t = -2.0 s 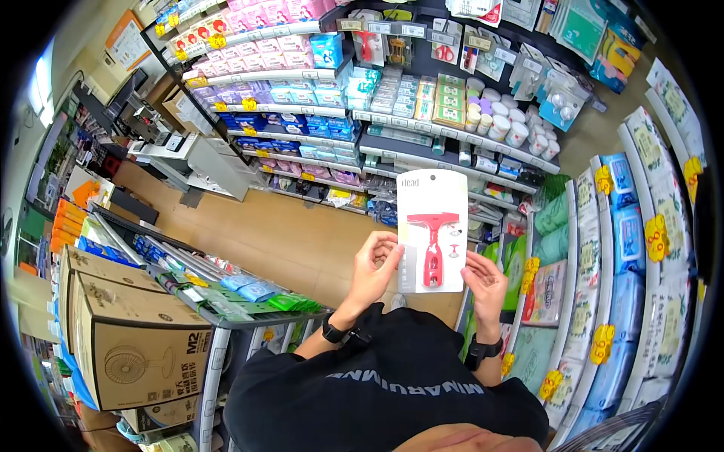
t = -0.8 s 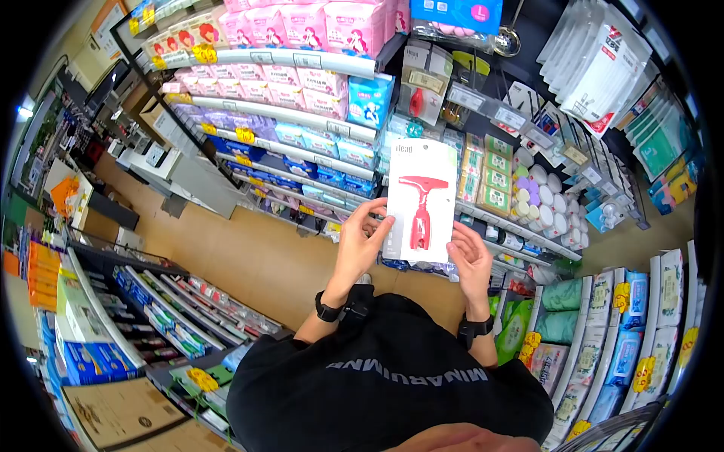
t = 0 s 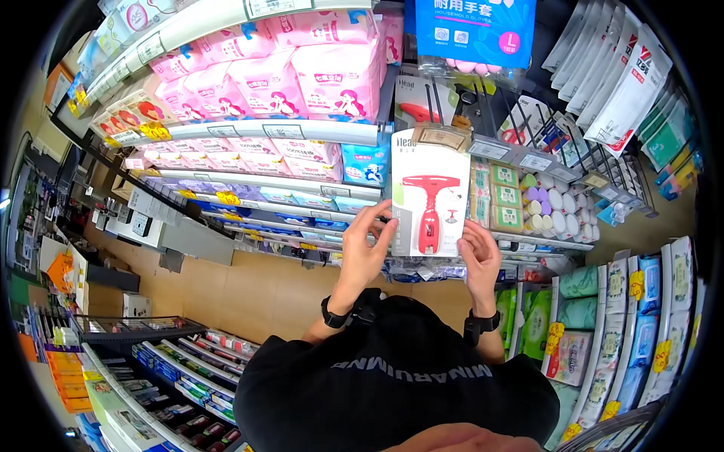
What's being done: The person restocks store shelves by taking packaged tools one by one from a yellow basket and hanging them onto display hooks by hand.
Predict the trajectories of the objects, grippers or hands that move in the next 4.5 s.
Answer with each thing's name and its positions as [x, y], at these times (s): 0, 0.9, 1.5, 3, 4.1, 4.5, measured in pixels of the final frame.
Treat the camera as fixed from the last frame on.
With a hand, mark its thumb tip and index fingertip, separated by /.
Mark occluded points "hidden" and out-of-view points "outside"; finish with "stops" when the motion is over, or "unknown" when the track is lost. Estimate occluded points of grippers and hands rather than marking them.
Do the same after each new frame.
red squeegee in white card pack: [430, 194] [428, 151] [426, 128] stops
left hand: [395, 224]/[391, 203] [380, 217]/[372, 192] [369, 224]/[380, 208] [548, 445]/[552, 439] outside outside
right hand: [460, 241]/[465, 221] [458, 191]/[462, 177] [460, 199]/[459, 188] outside outside outside

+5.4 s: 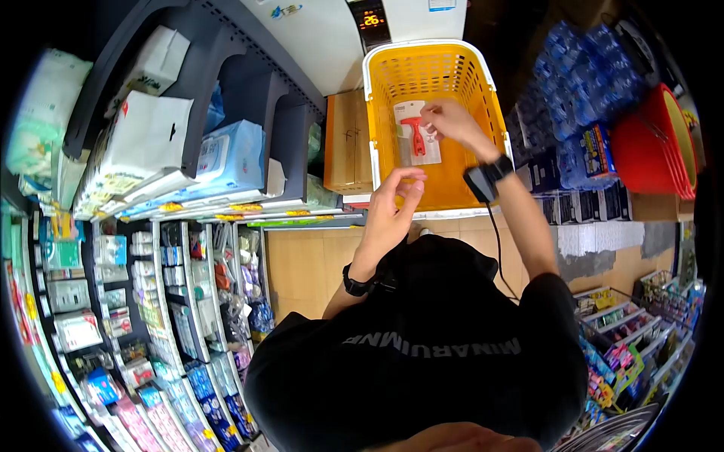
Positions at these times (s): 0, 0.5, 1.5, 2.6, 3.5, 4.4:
red squeegee in white card pack: [416, 132] [415, 132] [424, 137] [282, 271] [216, 394] [177, 383]
left hand: [422, 185]/[420, 173] [400, 195]/[397, 186] [408, 169]/[396, 157] [286, 308]/[285, 300] [231, 412]/[231, 409] [186, 398]/[186, 398]
right hand: [424, 116]/[422, 116] [414, 140]/[422, 144] [441, 168]/[451, 151] [326, 261]/[321, 254] [222, 385]/[219, 381] [174, 371]/[172, 370]

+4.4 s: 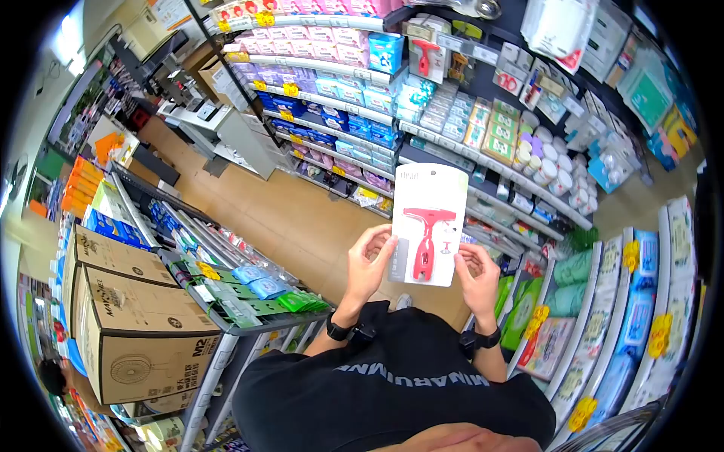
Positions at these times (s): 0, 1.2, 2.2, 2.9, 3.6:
red squeegee in white card pack: [428, 224] [414, 93] [418, 68] [430, 66] [428, 59]
left hand: [395, 240]/[392, 228] [388, 92]/[387, 83] [388, 65]/[390, 58] [400, 80]/[398, 69] [405, 125]/[408, 126]
right hand: [457, 256]/[458, 246] [433, 108]/[435, 104] [434, 83]/[436, 80] [442, 78]/[444, 77] [456, 142]/[450, 141]

